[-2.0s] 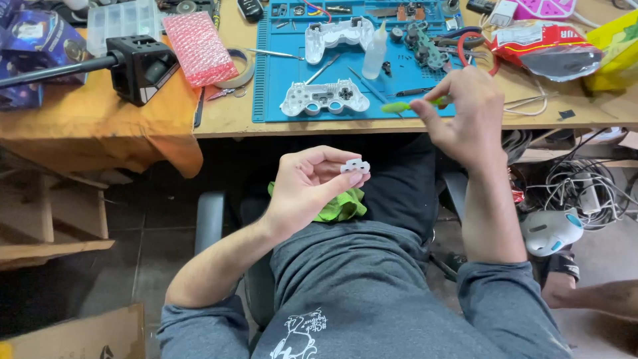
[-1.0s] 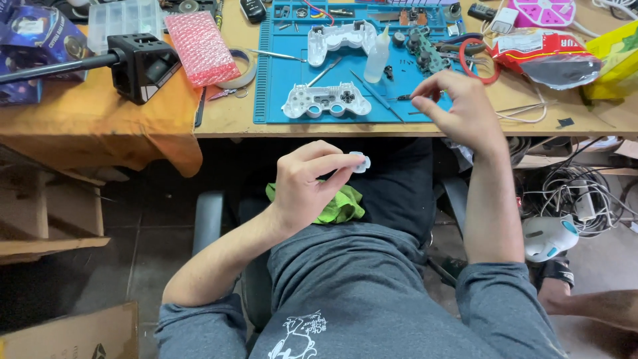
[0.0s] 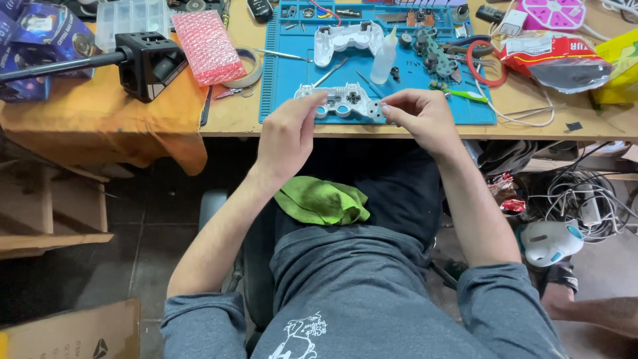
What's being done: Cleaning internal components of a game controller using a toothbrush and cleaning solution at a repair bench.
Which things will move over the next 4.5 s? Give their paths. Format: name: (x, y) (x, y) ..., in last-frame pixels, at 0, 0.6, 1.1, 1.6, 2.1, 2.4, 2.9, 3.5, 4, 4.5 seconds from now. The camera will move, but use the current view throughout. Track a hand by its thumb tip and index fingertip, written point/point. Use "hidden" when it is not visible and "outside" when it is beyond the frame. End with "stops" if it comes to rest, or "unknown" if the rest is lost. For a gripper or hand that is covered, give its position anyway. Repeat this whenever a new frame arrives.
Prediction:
white rubber button pad: (376, 111) (392, 117) (394, 114) (384, 125) (364, 137) (364, 139) (362, 139) (360, 141) (361, 140) (361, 135)
white controller front shell: (335, 102) (334, 101) (335, 102) (338, 139) stops
left hand: (313, 107)/(331, 95) (330, 124)/(337, 71) (328, 116)/(332, 74) (333, 153)/(341, 115) (331, 142)/(340, 119) stops
right hand: (382, 112)/(380, 104) (401, 118)/(399, 108) (404, 116)/(401, 107) (392, 123)/(388, 117) (376, 136)/(372, 131) (373, 137)/(374, 133) (369, 135)/(371, 133) (371, 136)/(370, 134) (370, 134)/(371, 132) (381, 133)/(376, 115)

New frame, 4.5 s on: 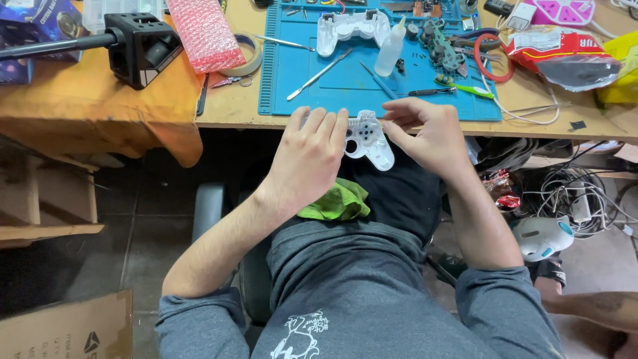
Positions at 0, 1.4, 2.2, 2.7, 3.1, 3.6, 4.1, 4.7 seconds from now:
white rubber button pad: (367, 130) (372, 134) (374, 133) (375, 131) (377, 133) (379, 134) (377, 138) (375, 132)
white controller front shell: (339, 136) (345, 140) (344, 138) (345, 136) (348, 137) (350, 139) (350, 143) (345, 137)
left hand: (333, 138)/(344, 113) (343, 142)/(354, 118) (339, 141)/(352, 118) (339, 139)/(353, 115) (344, 142)/(355, 118) (344, 142)/(358, 119) (343, 144)/(361, 120) (340, 142)/(352, 113)
right hand: (387, 127)/(383, 108) (374, 132)/(384, 126) (377, 147)/(381, 121) (382, 138)/(382, 119) (381, 139)/(387, 121) (371, 141)/(389, 125) (380, 129)/(390, 127) (377, 136)/(383, 119)

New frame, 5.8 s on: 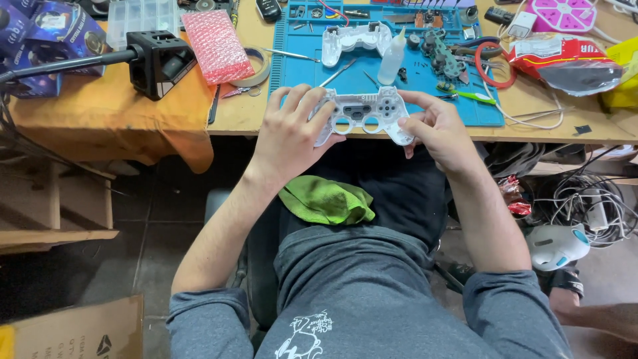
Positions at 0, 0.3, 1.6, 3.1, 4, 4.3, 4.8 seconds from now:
white rubber button pad: (387, 106) (386, 104) (377, 97) stops
white controller front shell: (357, 112) (356, 109) (352, 101) (349, 99) (351, 100) stops
left hand: (340, 136)/(332, 104) (343, 130)/(332, 107) (328, 118)/(323, 110) (325, 112)/(324, 103) (331, 121)/(326, 109) (329, 121)/(323, 106) (341, 118)/(335, 103)
right hand: (400, 121)/(393, 94) (398, 119)/(391, 95) (387, 106)/(388, 94) (384, 106)/(384, 92) (386, 97)/(385, 95) (409, 88)/(406, 83) (408, 83)/(416, 78)

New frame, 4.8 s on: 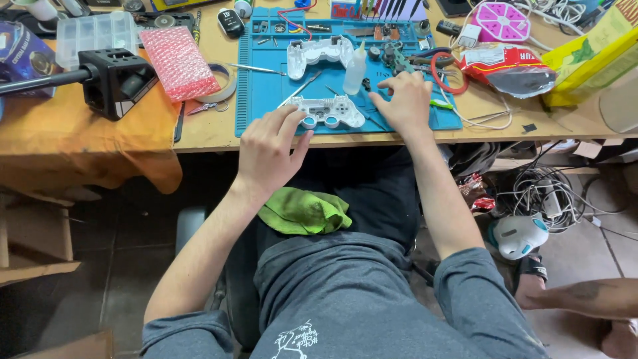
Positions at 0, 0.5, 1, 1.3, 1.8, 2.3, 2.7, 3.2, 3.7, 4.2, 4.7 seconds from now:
small black controller button: (368, 88) (381, 84) (373, 203) (377, 216) (375, 221) (375, 227) (376, 233) (369, 227) (370, 217) (367, 221) (364, 206)
left hand: (312, 131)/(304, 117) (325, 146)/(321, 146) (364, 209)/(370, 201) (367, 218)/(374, 218) (376, 231)/(374, 217) (373, 227)/(375, 221) (370, 230)/(375, 230) (367, 221)/(370, 224) (363, 220)/(367, 223) (366, 225)/(362, 219) (358, 206)/(361, 202)
right hand: (373, 94)/(380, 89) (380, 89)/(384, 87) (373, 201)/(371, 200) (371, 221)/(375, 215) (384, 225)/(384, 229) (379, 230)/(379, 228) (377, 238)/(379, 228) (375, 226)/(371, 223) (378, 219)/(375, 220) (397, 220)/(413, 212) (445, 95)/(447, 76)

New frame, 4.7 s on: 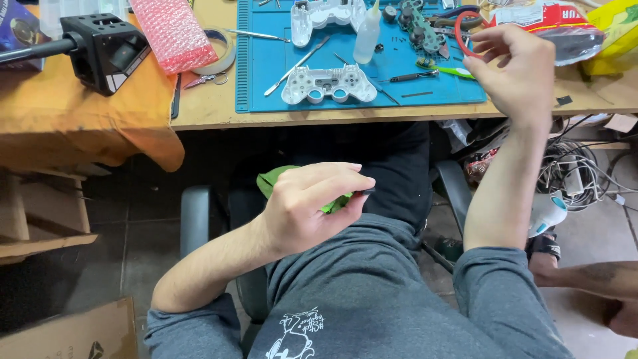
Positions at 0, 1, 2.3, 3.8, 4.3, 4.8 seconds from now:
green toothbrush: (450, 71) (469, 52) (385, 179) (414, 196) (428, 232) (415, 197)
small black controller button: (368, 189) (367, 189) hidden hidden (384, 220) (376, 205)
left hand: (362, 188)/(365, 185) (374, 196)/(364, 185) (371, 197)/(367, 198) (371, 208)/(378, 207) (383, 232)/(384, 212) (377, 211)/(376, 200)
right hand: (467, 60)/(471, 36) (469, 56)/(476, 51) (390, 169)/(388, 169) (372, 210)/(378, 192) (390, 216)/(398, 213) (386, 240)/(404, 179)

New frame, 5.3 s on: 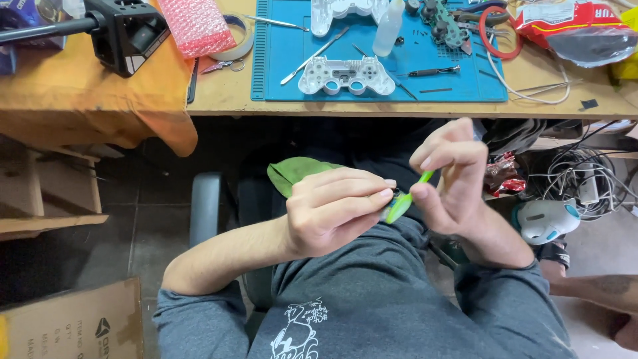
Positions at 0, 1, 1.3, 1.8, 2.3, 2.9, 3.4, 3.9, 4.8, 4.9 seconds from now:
green toothbrush: (423, 179) (457, 162) (427, 191) (479, 149) (430, 181) (451, 165) (443, 169) (470, 140) (432, 179) (442, 165)
small black controller button: (393, 191) (401, 210) (404, 203) (399, 209) (400, 206) (400, 203) (396, 203) (392, 202) (401, 209) (402, 209)
left hand: (386, 208)/(388, 197) (396, 216)/(399, 208) (397, 206)/(403, 203) (395, 211)/(399, 207) (397, 203)/(400, 201) (396, 206)/(399, 203) (395, 202)/(401, 202) (389, 211)/(394, 196) (395, 211)/(398, 206) (396, 211)/(398, 206)
right hand: (418, 186)/(433, 164) (451, 172)/(472, 141) (412, 206)/(430, 174) (465, 155)/(496, 125) (411, 196)/(433, 168) (436, 177)/(460, 149) (425, 183)/(449, 155) (450, 156)/(485, 129) (420, 193)/(434, 161) (428, 183)/(443, 150)

